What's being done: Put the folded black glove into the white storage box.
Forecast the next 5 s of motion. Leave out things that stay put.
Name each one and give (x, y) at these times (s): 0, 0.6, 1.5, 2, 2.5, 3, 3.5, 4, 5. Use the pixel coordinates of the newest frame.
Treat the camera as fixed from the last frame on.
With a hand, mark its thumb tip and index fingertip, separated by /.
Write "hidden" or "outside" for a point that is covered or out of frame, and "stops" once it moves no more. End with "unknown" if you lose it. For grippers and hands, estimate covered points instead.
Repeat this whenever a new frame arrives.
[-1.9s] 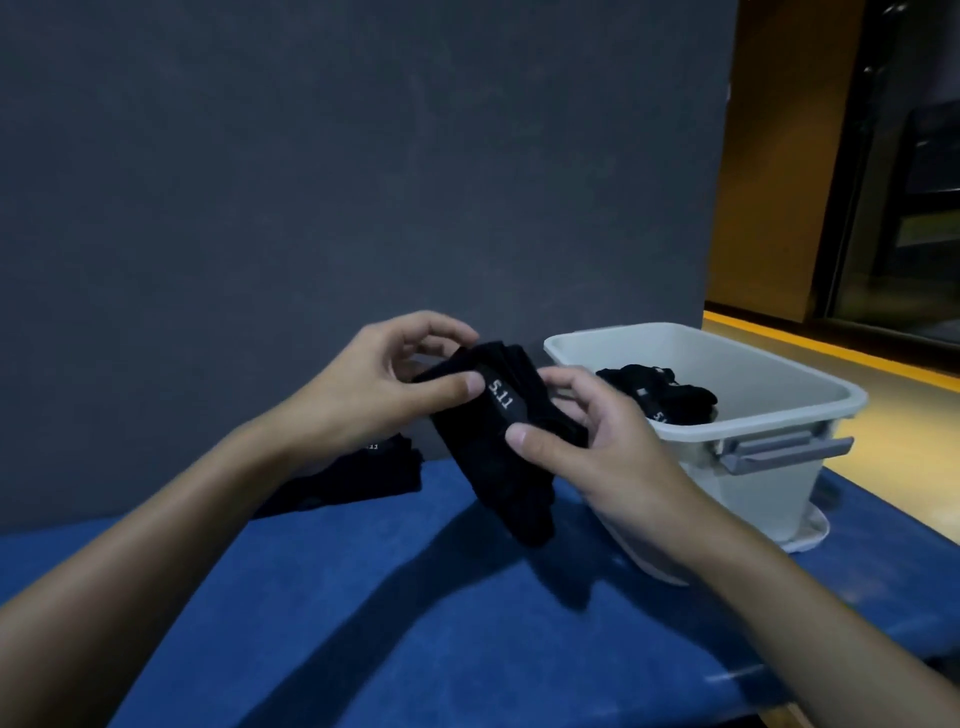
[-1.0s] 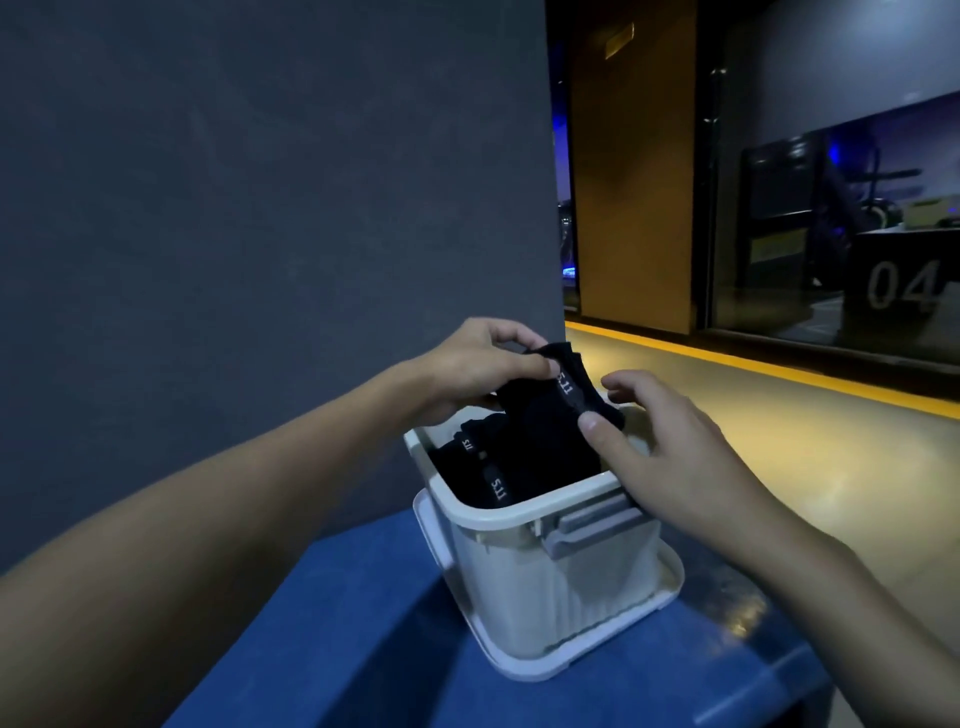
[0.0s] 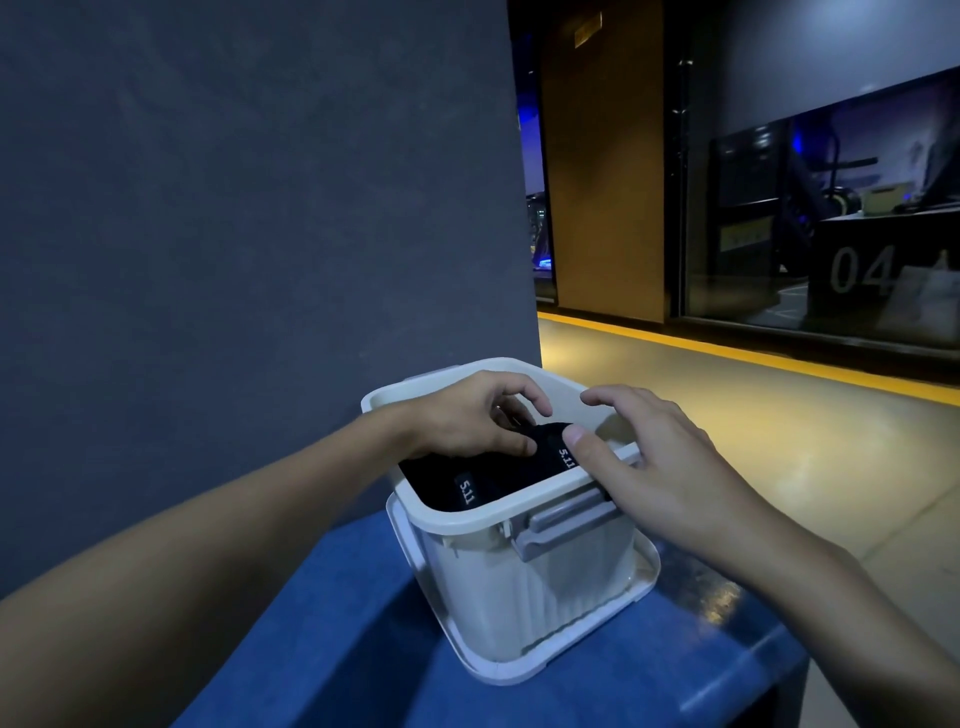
folded black glove: outside outside outside (79, 619) (110, 644) (115, 699) (99, 727) outside (396, 377)
left hand: (536, 447)/(549, 419) (527, 456)/(544, 430) (163, 536)/(174, 533) (105, 630)/(126, 582) (132, 609)/(134, 600) (156, 634)/(133, 628) (141, 679)/(120, 645) (95, 615)/(114, 535) (384, 385)/(366, 358)
right hand: (567, 422)/(568, 385) (569, 424)/(573, 386) (193, 533)/(204, 519) (150, 565)/(190, 530) (163, 622)/(194, 579) (180, 623)/(200, 627) (169, 680)/(205, 604) (130, 614)/(145, 559) (439, 354)/(432, 316)

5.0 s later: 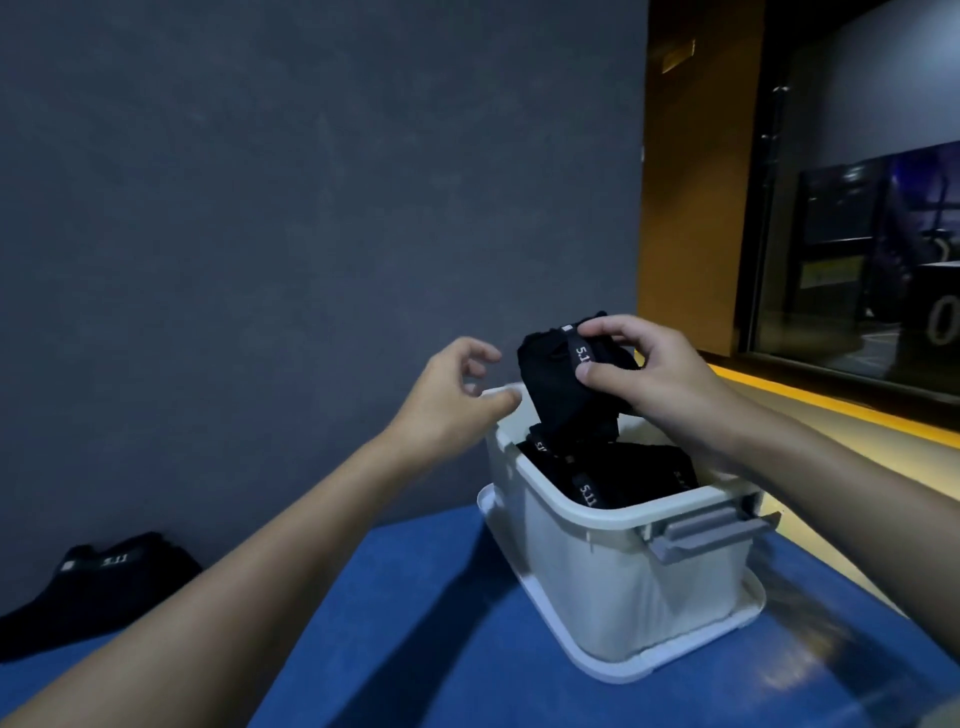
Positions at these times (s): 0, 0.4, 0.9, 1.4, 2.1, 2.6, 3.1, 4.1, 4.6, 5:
folded black glove: (570, 383) (534, 416) (539, 431) stops
folded black glove: (102, 594) (102, 594) (102, 594) (102, 594) (102, 594) (105, 590) (106, 592) (268, 468) (444, 406) (608, 371)
left hand: (520, 388)/(504, 362) (516, 432)/(493, 413) (513, 429)/(494, 411) (513, 429)/(499, 419) (265, 458)/(271, 444) (47, 601)/(71, 571) (66, 588)/(38, 600) (223, 453)/(226, 439) (411, 359)/(410, 320) (598, 326)/(600, 300)
right hand: (579, 366)/(573, 331) (534, 416)/(527, 382) (526, 438)/(533, 428) (526, 428)/(540, 407) (314, 456)/(342, 460) (119, 571)/(153, 548) (121, 587)/(142, 550) (293, 464)/(297, 396) (470, 379)/(467, 343) (633, 357)/(625, 327)

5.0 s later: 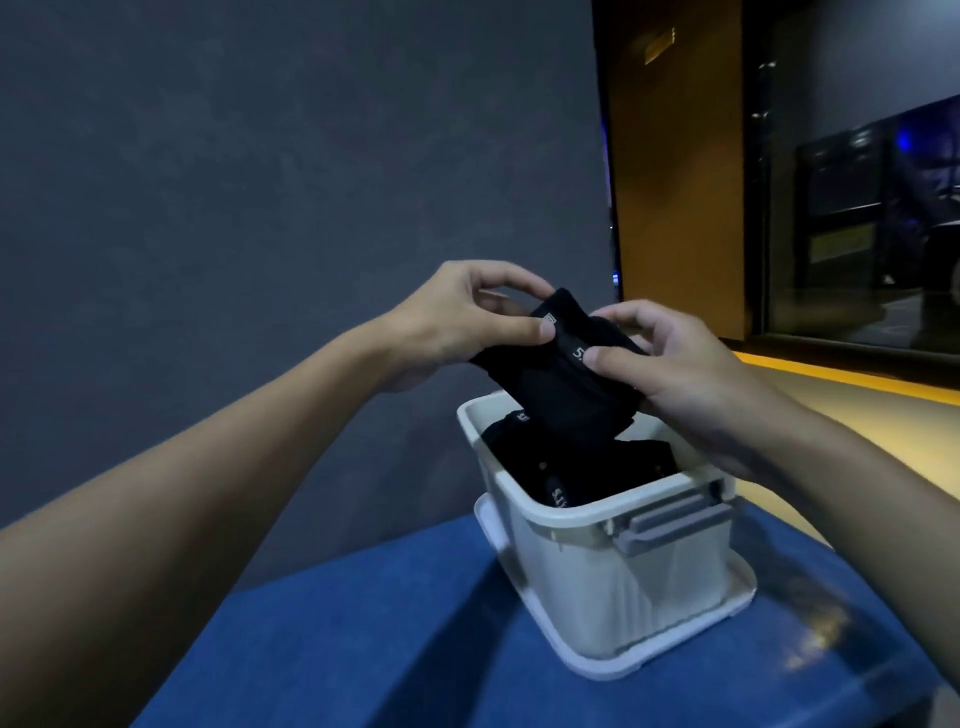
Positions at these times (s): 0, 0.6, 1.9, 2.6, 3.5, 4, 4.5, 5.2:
folded black glove: (562, 372) (589, 401) (597, 423) (269, 522) (269, 522) (269, 522) (269, 522) hidden
white storage box: (600, 528) (600, 528) (600, 528) (602, 514) (300, 634) (262, 677) (261, 704) (261, 704)
white box lid with gray handle: (607, 593) (607, 593) (607, 593) (607, 593) (607, 593) (607, 593) (603, 557) (402, 353)
left hand: (548, 330)/(550, 305) (584, 376)/(594, 363) (588, 425)/(580, 416) (557, 552)/(555, 483) outside/(203, 638) (328, 644)/(363, 582) (412, 632)/(444, 544) (387, 629)/(379, 427)
right hand: (585, 356)/(576, 328) (653, 407)/(650, 380) (672, 429)/(682, 402) (681, 439)/(685, 406) (385, 531)/(407, 487) (485, 577)/(494, 574) (578, 634)/(601, 651) (517, 335)/(515, 227)

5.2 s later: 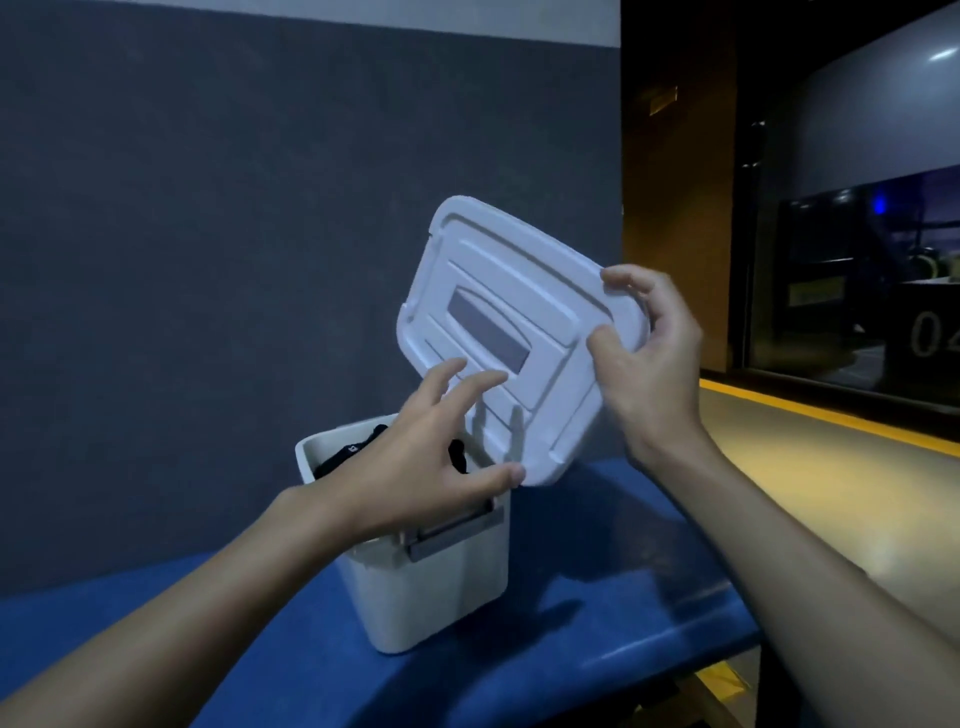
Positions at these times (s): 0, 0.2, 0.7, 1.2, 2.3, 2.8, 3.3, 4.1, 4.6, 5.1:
white storage box: (417, 543) (417, 543) (417, 543) (417, 543) (417, 543) (388, 557) (377, 547) (368, 532) (303, 533) (291, 527)
white box lid with gray handle: (513, 338) (449, 327) (397, 437) (401, 457) (396, 461) (383, 468) (375, 460) (362, 456) (295, 460) (284, 457)
left hand: (523, 473)/(514, 374) (499, 480)/(486, 363) (406, 513)/(422, 473) (409, 566)/(426, 485) (375, 553)/(391, 491) (445, 519)/(436, 484) (332, 468)/(341, 476) (298, 465)/(254, 452) (249, 477)/(236, 464) (226, 475)/(220, 470)
right hand: (596, 329)/(604, 274) (543, 341)/(564, 287) (481, 442)/(498, 449) (497, 453)/(494, 469) (475, 487)/(475, 475) (460, 463)/(476, 480) (415, 449)/(461, 472) (407, 452)/(434, 438) (337, 459)/(356, 438) (336, 449)/(348, 434)

